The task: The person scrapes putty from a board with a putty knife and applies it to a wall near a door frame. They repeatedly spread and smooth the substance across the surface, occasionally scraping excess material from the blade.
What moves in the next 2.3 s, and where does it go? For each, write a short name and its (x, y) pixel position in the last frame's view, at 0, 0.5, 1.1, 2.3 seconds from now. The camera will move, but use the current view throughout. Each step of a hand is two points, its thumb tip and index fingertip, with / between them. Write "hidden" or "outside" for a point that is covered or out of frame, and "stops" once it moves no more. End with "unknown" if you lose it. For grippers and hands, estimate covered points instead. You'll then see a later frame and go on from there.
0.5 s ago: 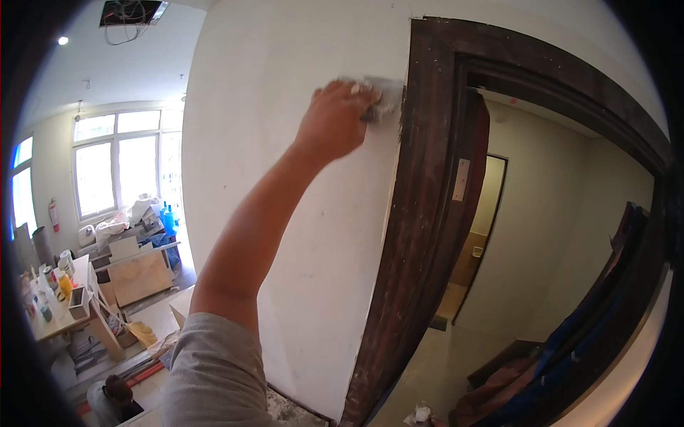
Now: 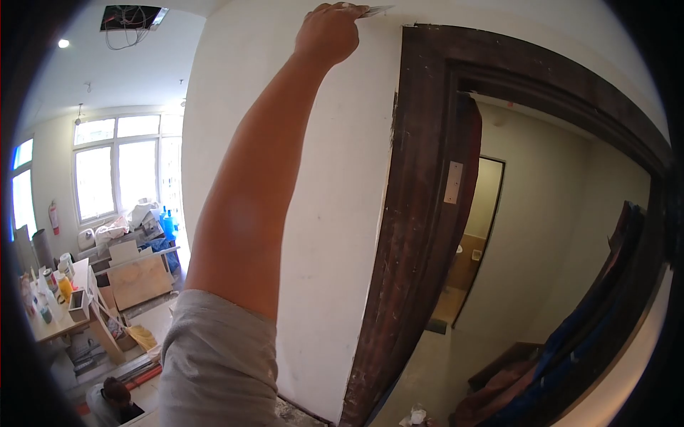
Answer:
wide metal putty knife: (366, 12) (370, 107) (345, 278) outside
scraper loaded with white putty: (416, 418) (413, 422) (400, 426) outside
left hand: (345, 23)/(364, 7) (345, 124)/(365, 100) (331, 298)/(346, 276) outside
right hand: (435, 415)/(427, 414) (432, 420)/(422, 419) (414, 422)/(405, 422) outside

